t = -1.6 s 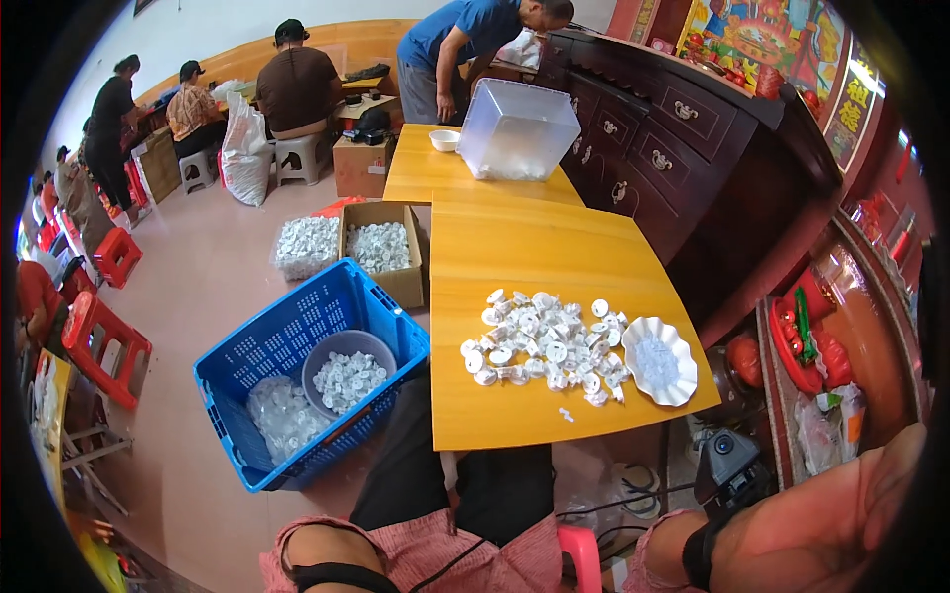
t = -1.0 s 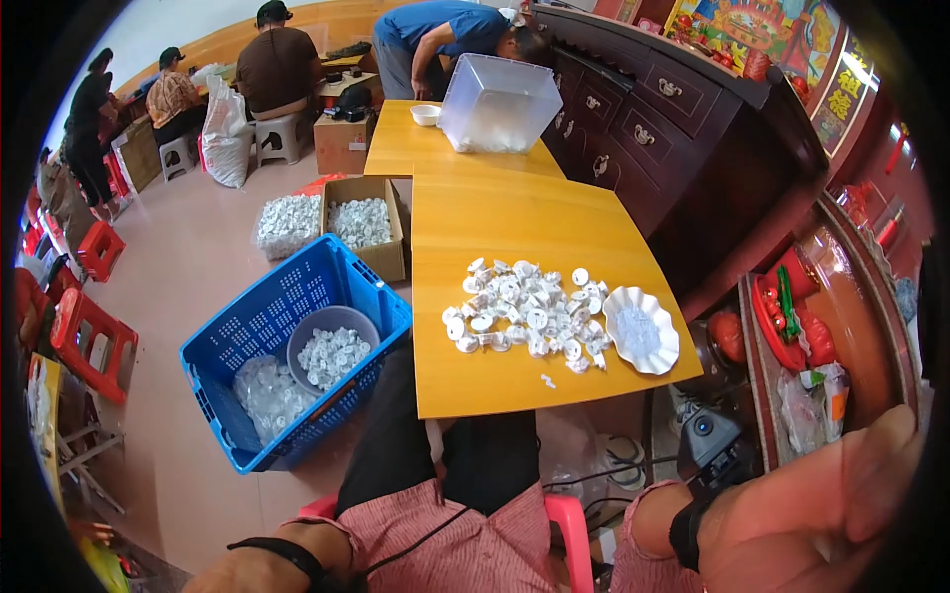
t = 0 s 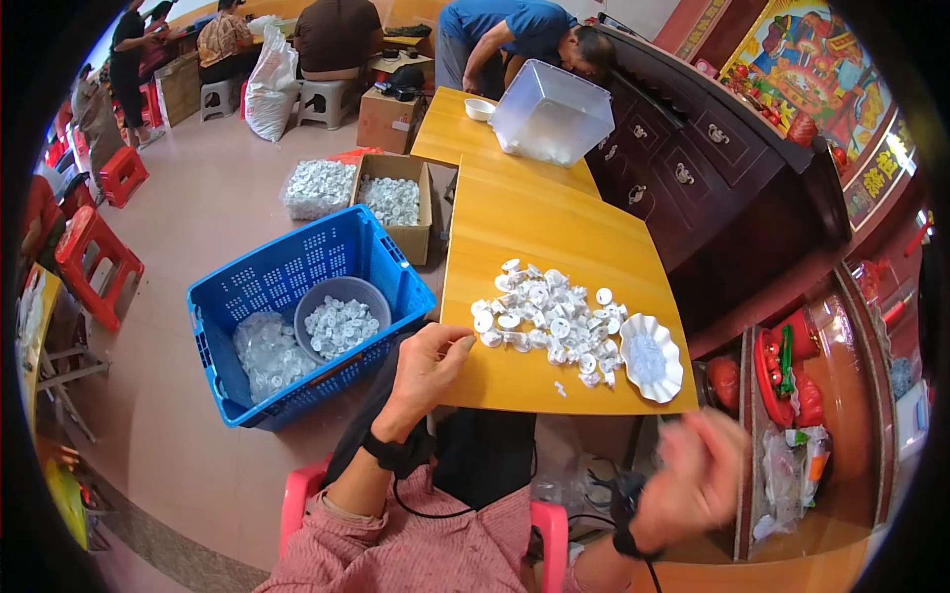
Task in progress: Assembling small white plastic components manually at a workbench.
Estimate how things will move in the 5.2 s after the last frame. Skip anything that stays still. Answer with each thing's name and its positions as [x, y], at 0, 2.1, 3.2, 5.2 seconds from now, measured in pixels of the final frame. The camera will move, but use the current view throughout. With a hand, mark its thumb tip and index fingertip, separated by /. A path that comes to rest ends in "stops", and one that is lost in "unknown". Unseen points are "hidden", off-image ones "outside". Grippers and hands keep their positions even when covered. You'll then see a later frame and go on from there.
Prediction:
left hand: [467, 340]/[468, 334] [514, 398]/[533, 385] [517, 408]/[536, 392] [520, 411]/[534, 395]
right hand: [679, 450]/[691, 434] [557, 411]/[561, 404] [548, 418]/[555, 417] [543, 416]/[544, 420]

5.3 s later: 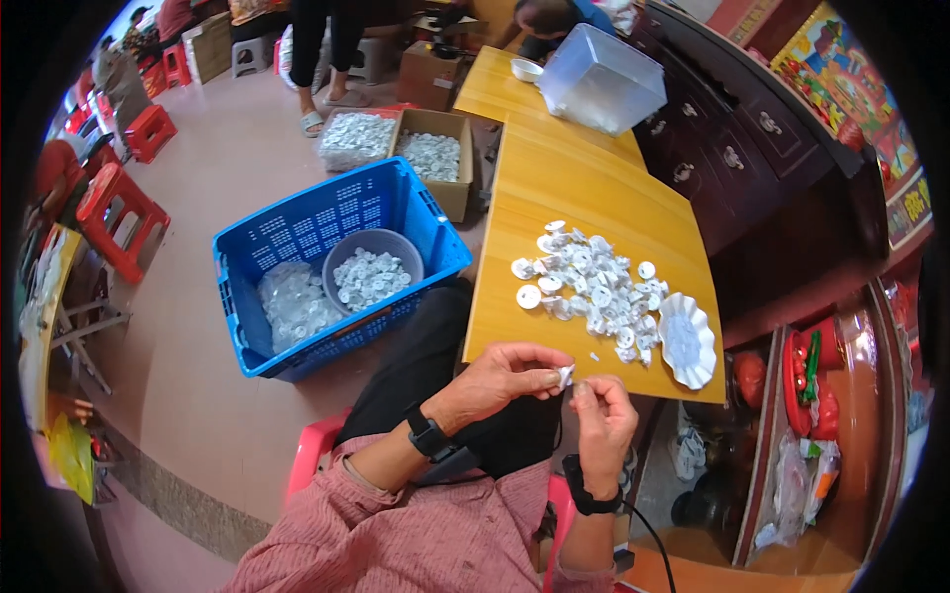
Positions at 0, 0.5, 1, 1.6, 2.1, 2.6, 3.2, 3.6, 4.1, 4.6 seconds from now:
white plastic disc: [564, 377] [402, 226] hidden hidden hidden hidden hidden hidden hidden hidden
white plastic disc: [528, 296] [528, 296] [533, 297] [546, 330] [559, 361] [562, 366] [564, 367] [565, 363] [569, 376] [570, 378]
small translucent plastic pin: [594, 356] [594, 356] hidden hidden hidden [582, 380] [584, 387] [582, 389] [582, 386] hidden
left hand: [553, 374]/[567, 360] [399, 227]/[401, 223] [520, 294]/[519, 281] [540, 329]/[543, 300] [550, 368]/[566, 344] [554, 371]/[569, 349] [558, 370]/[569, 351] [549, 367]/[563, 352] [551, 379]/[570, 364] unknown
right hand: [582, 387]/[582, 391] [612, 379]/[614, 380] [590, 377]/[599, 359] [583, 388]/[589, 384] [579, 388]/[584, 386] [579, 389]/[582, 383] [585, 390]/[590, 383] [583, 392]/[589, 387] stops

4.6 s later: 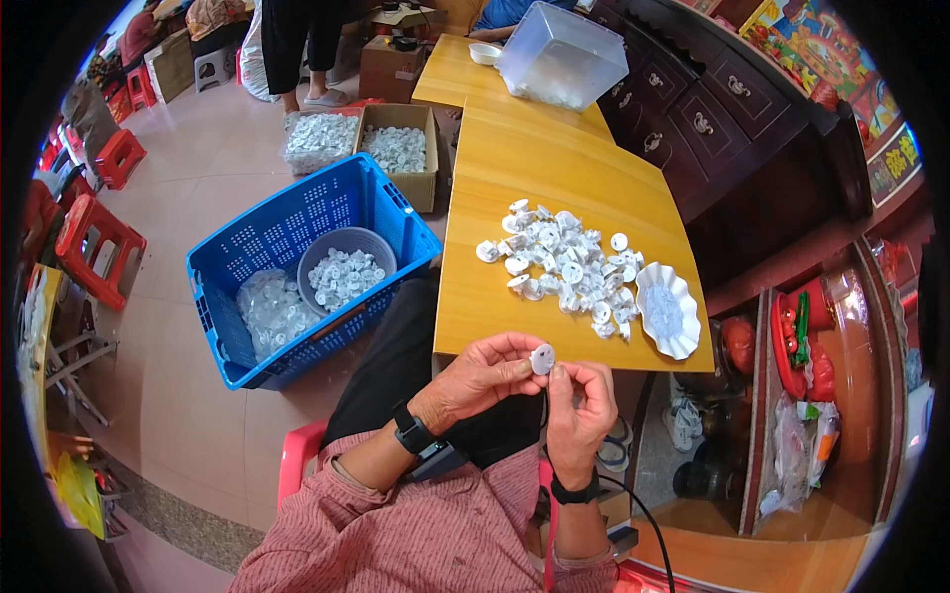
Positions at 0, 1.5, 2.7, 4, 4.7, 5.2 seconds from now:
white plastic disc: [542, 359] [544, 361] [432, 244] hidden hidden hidden
right hand: [558, 370]/[562, 371] [559, 370]/[563, 373] [562, 364]/[560, 369] [564, 366]/[567, 363] [582, 330]/[606, 307] [639, 327]/[648, 318]

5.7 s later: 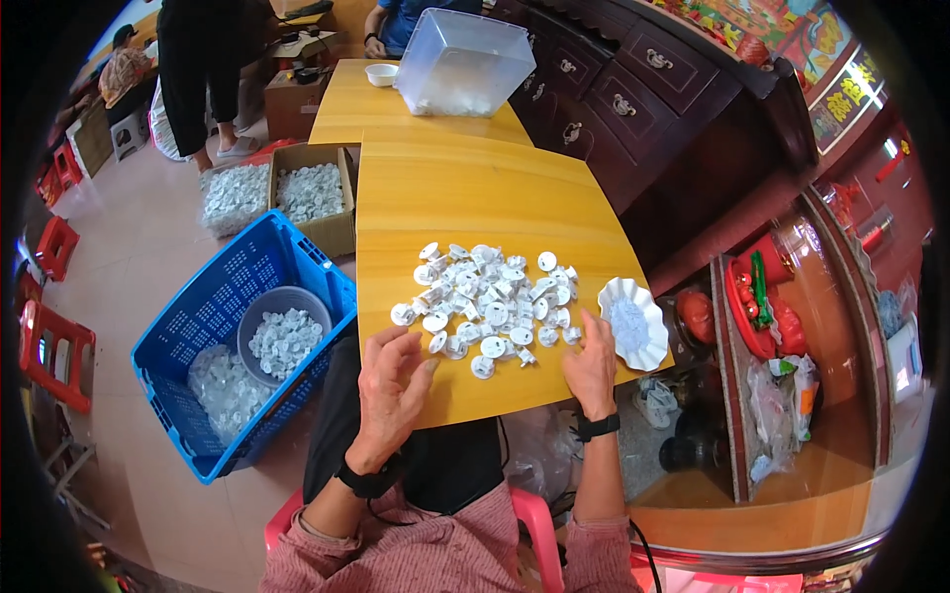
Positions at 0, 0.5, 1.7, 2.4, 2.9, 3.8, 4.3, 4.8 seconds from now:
white scalloped dish of pins: [632, 323] [631, 324] [631, 324] [631, 324] [631, 324] [627, 324] [621, 328] [605, 331]
pile of white plastic discs: [485, 304] [484, 305] [477, 301] [464, 308] [476, 308] stops
left hand: [429, 367]/[418, 338] [461, 374]/[433, 299] [463, 380]/[440, 310] [464, 378]/[444, 309] [461, 379]/[441, 310] [467, 383]/[452, 315] [461, 380]/[449, 317] [460, 379]/[448, 318]
right hand: [575, 342]/[586, 312] [532, 335]/[535, 302] [555, 304]/[544, 274] [495, 299]/[485, 269] [540, 359]/[544, 328] [608, 360]/[604, 346] [612, 353]/[611, 337] [589, 350]/[593, 331]

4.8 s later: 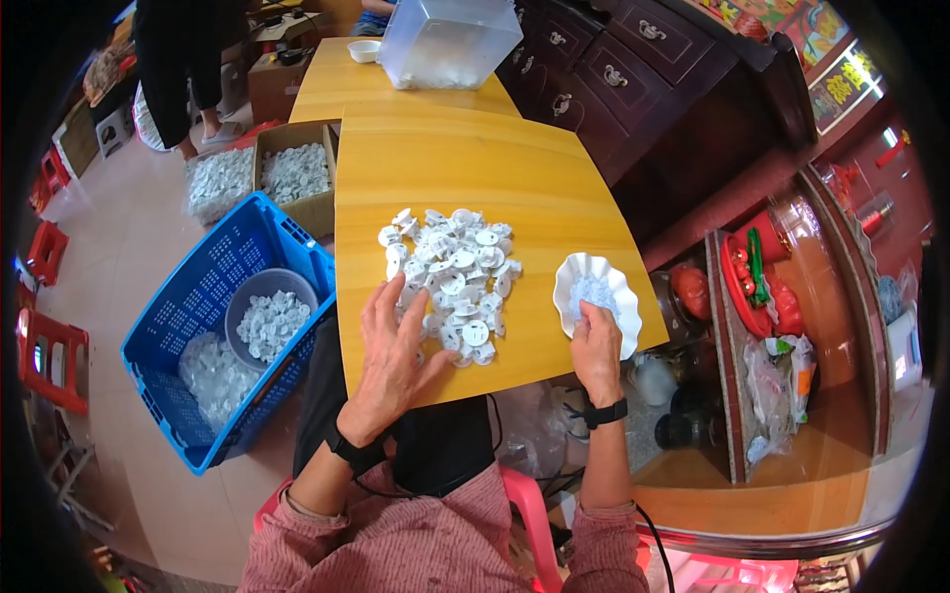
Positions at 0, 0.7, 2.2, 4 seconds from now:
left hand: [443, 356]/[427, 292] [445, 354]/[428, 296] [442, 350]/[431, 299] [433, 336]/[422, 301]
right hand: [579, 324]/[583, 304] [557, 333]/[571, 307] [540, 348]/[539, 340] [532, 367]/[523, 355]

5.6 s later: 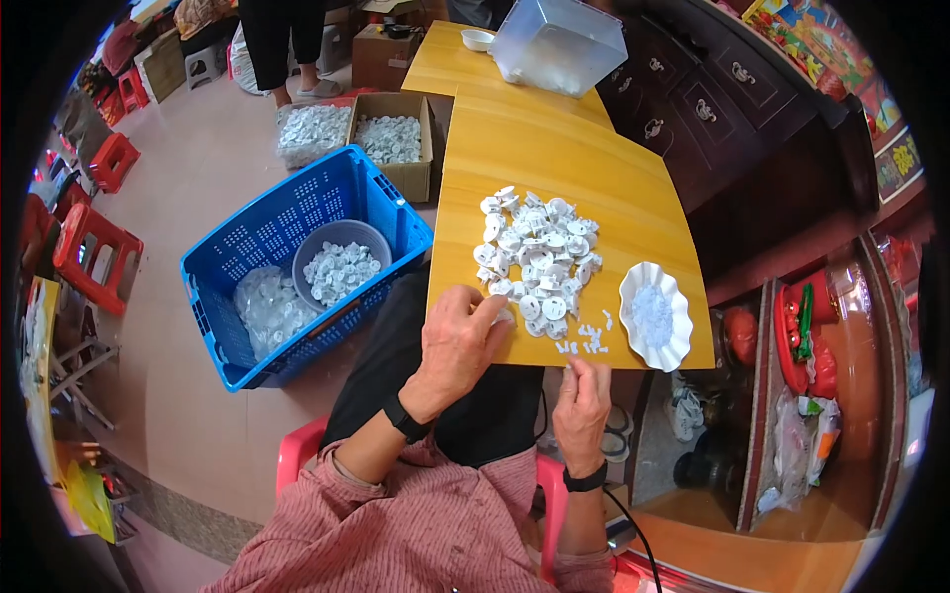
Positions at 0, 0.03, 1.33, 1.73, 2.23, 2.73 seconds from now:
white plastic disc: [505, 316] [507, 316] [488, 304] [493, 320] stops
white plastic disc: hidden hidden hidden [479, 285] [457, 283] [467, 303]
left hand: [499, 323]/[498, 299] [501, 323]/[500, 299] [494, 310]/[488, 287] [476, 298]/[477, 268] [456, 294]/[449, 267] [463, 339]/[469, 313]
right hand: [571, 371]/[574, 363] [568, 372]/[570, 363] [536, 370]/[539, 364] [467, 379]/[472, 372] [455, 381]/[472, 368] [447, 363]/[466, 345]

